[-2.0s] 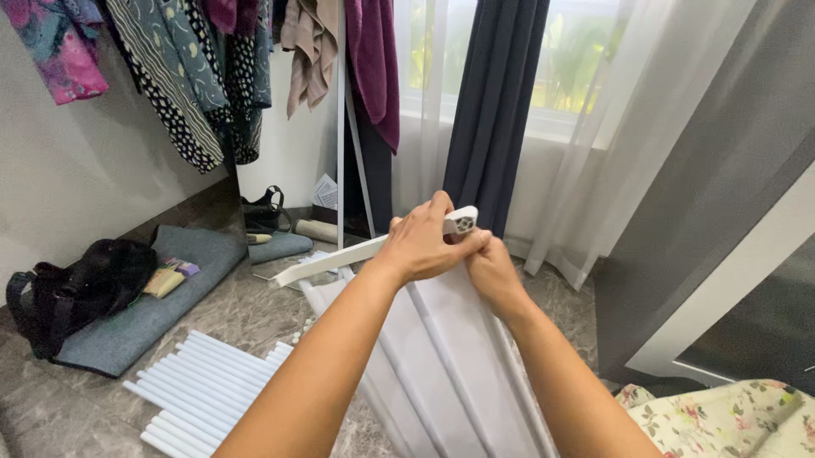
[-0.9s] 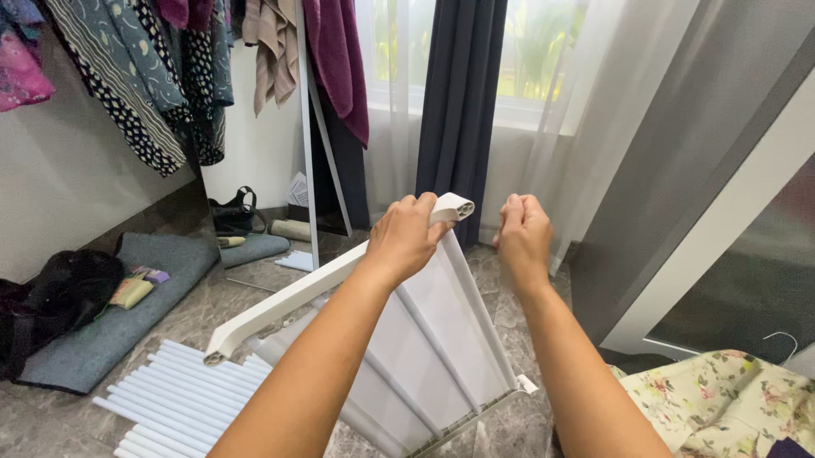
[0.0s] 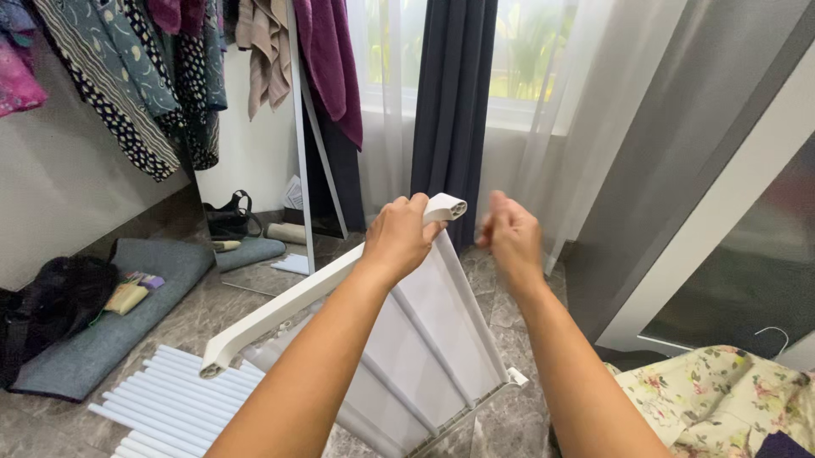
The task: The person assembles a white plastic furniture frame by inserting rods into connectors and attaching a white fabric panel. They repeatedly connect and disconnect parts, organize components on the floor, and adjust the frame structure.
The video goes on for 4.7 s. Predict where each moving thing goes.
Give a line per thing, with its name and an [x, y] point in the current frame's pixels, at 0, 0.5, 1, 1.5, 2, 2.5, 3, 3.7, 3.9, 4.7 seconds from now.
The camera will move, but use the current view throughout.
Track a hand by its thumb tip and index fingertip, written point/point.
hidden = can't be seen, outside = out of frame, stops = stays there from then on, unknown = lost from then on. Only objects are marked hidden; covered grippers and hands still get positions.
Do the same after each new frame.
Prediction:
white plastic side bracket: [329, 277] [368, 261] [364, 245] [334, 243] [296, 255] [294, 256] [293, 254] [291, 259] [291, 267] [282, 275]
white rod frame with fabric panel: [410, 343] [400, 345] [415, 347] [379, 336] [381, 336] [379, 321] stops
left hand: [443, 223]/[425, 214] [427, 240]/[421, 226] [397, 217]/[401, 207] [371, 213]/[348, 236] [314, 223]/[310, 254] [299, 233]/[297, 262] [297, 232]/[298, 262] [291, 239]/[292, 268] [299, 251]/[303, 269] [286, 253]/[295, 275]
right hand: [491, 198]/[483, 215] [463, 237]/[455, 238] [384, 265]/[389, 248] [365, 248]/[372, 242] [322, 257]/[328, 248] [304, 266]/[314, 263] [308, 266]/[310, 256] [282, 337]/[288, 318] [287, 333]/[288, 319] [286, 286]/[289, 280]

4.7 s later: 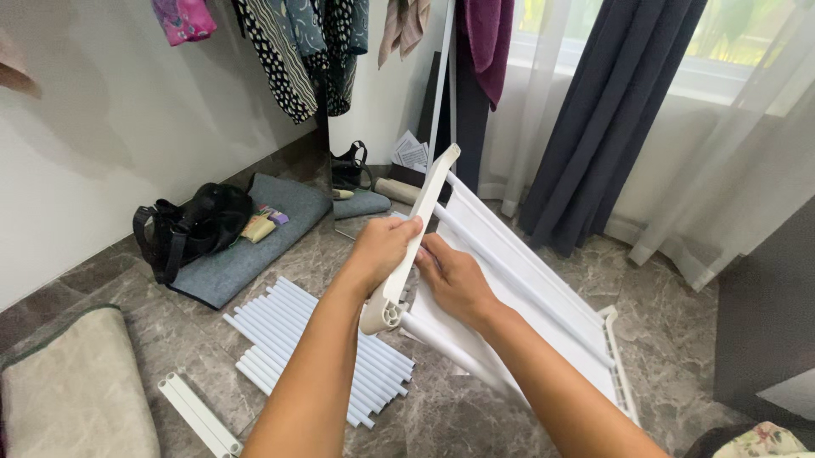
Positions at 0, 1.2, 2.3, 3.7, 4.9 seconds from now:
white plastic side bracket: [410, 242] [421, 247] [457, 219] [437, 265] [450, 257]
white rod frame with fabric panel: [509, 312] [492, 314] [525, 341] [564, 355] [560, 342]
left hand: [419, 220]/[422, 244] [423, 226]/[413, 243] [484, 186]/[481, 213] [446, 201]/[446, 236] [458, 196]/[454, 230]
right hand: [416, 255]/[417, 248] [425, 303]/[419, 287] [472, 243]/[464, 241] [443, 264]/[455, 256] [465, 245]/[478, 238]

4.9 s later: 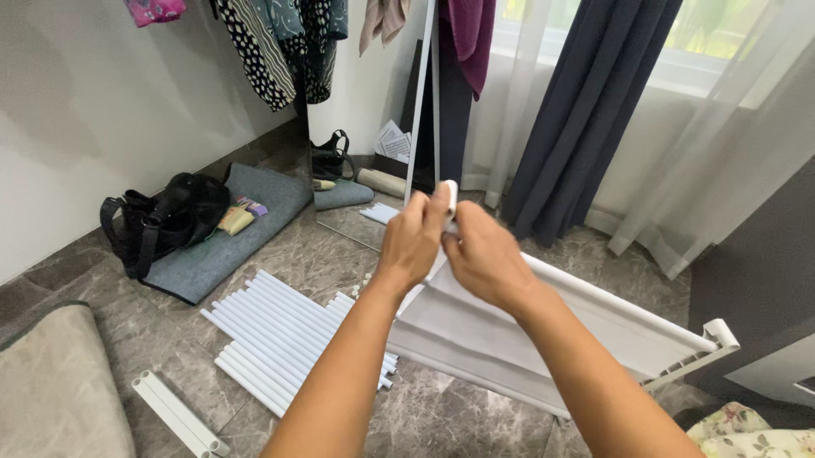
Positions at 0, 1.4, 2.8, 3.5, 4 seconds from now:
white plastic side bracket: [433, 248] [479, 177] [424, 239] [424, 223] [425, 221]
white rod frame with fabric panel: [541, 331] [515, 287] [489, 330] [499, 311] [508, 311]
left hand: [440, 186]/[437, 221] [443, 170]/[427, 205] [423, 245]/[415, 266] [416, 232]/[419, 253] [416, 230]/[418, 252]
right hand: [448, 235]/[461, 229] [522, 183]/[532, 178] [415, 270]/[417, 265] [413, 259]/[412, 262] [418, 257]/[415, 259]

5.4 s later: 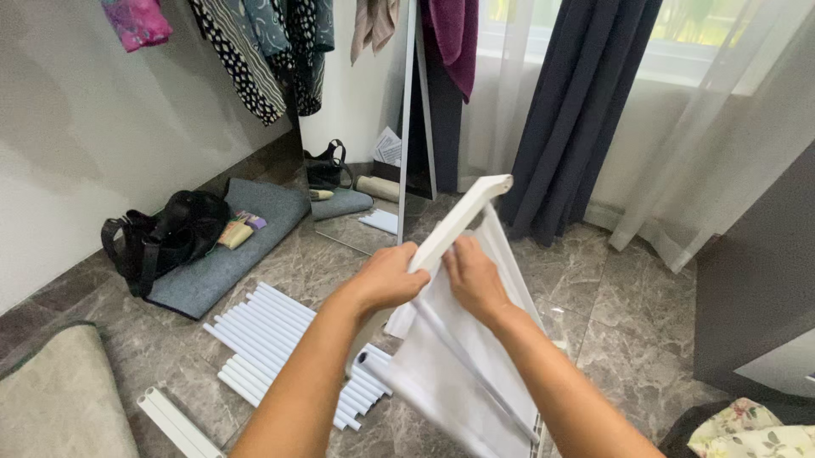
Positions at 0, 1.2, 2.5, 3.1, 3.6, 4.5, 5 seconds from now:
white plastic side bracket: [427, 258] [386, 220] [432, 229] [442, 228] [453, 230] [458, 231] [461, 233]
white rod frame with fabric panel: [471, 350] [516, 302] [539, 326] [548, 331] [567, 342] [575, 342] [577, 346]
left hand: [427, 272]/[419, 263] [396, 223]/[394, 236] [448, 230]/[423, 242] [461, 227]/[439, 252] [471, 225]/[450, 253] [475, 222]/[455, 254] [479, 225]/[456, 259]
right hand: [447, 253]/[448, 241] [441, 250]/[444, 240] [480, 221]/[485, 217] [484, 217]/[488, 224] [493, 223]/[502, 227] [497, 221]/[506, 228] [502, 223]/[508, 237]

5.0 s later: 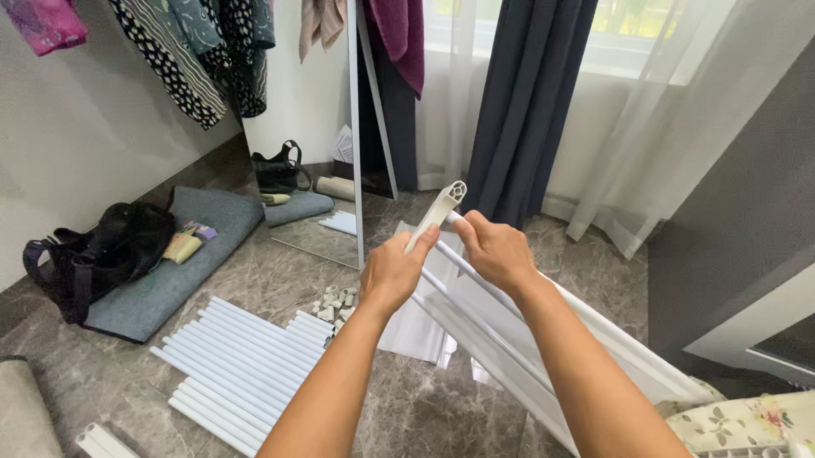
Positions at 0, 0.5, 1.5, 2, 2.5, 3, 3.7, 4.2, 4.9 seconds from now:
white plastic side bracket: [418, 237] [418, 236] [413, 239] [388, 221] [403, 263] [287, 250] [58, 432] [163, 426] [160, 438]
white rod frame with fabric panel: [541, 343] [541, 343] [529, 345] [531, 345] [544, 357] [458, 310] stops
left hand: [435, 227]/[415, 263] [434, 226]/[417, 263] [440, 225]/[413, 252] [405, 214]/[393, 226] [396, 216]/[402, 221] [201, 194]/[238, 182] [114, 426]/[116, 407] outside outside
right hand: [459, 222]/[467, 236] [455, 222]/[460, 213] [441, 227]/[445, 215] [447, 247]/[446, 227] [451, 275]/[447, 250] [362, 256]/[350, 278] [165, 449]/[157, 409] [221, 448]/[229, 431] outside/[212, 443]

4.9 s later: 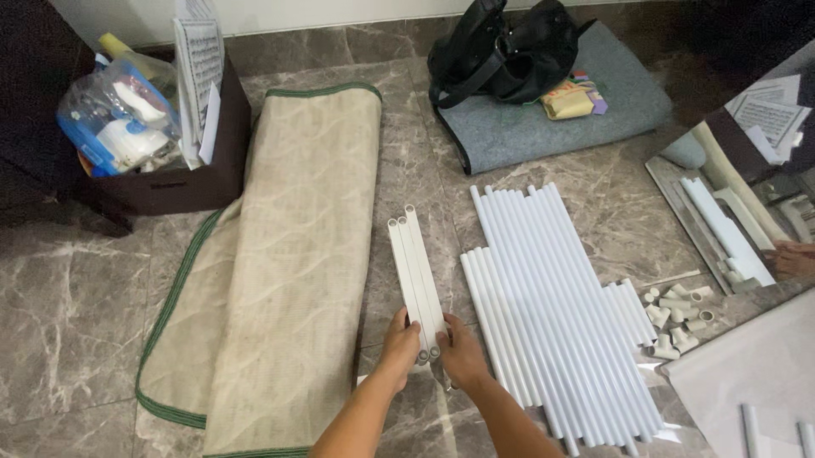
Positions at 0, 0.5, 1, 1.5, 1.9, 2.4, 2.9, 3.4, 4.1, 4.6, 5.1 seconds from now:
white plastic side bracket: [427, 280] [422, 299] stops
white rod frame with fabric panel: [777, 435] [777, 435] [777, 435] [777, 435] outside outside outside outside outside outside [734, 195]
left hand: [415, 323]/[414, 306] [533, 314]/[533, 282] outside outside outside outside outside outside outside outside [706, 426]/[659, 370]
right hand: [440, 333]/[444, 313] [546, 322]/[538, 298] outside outside outside outside outside outside outside outside outside

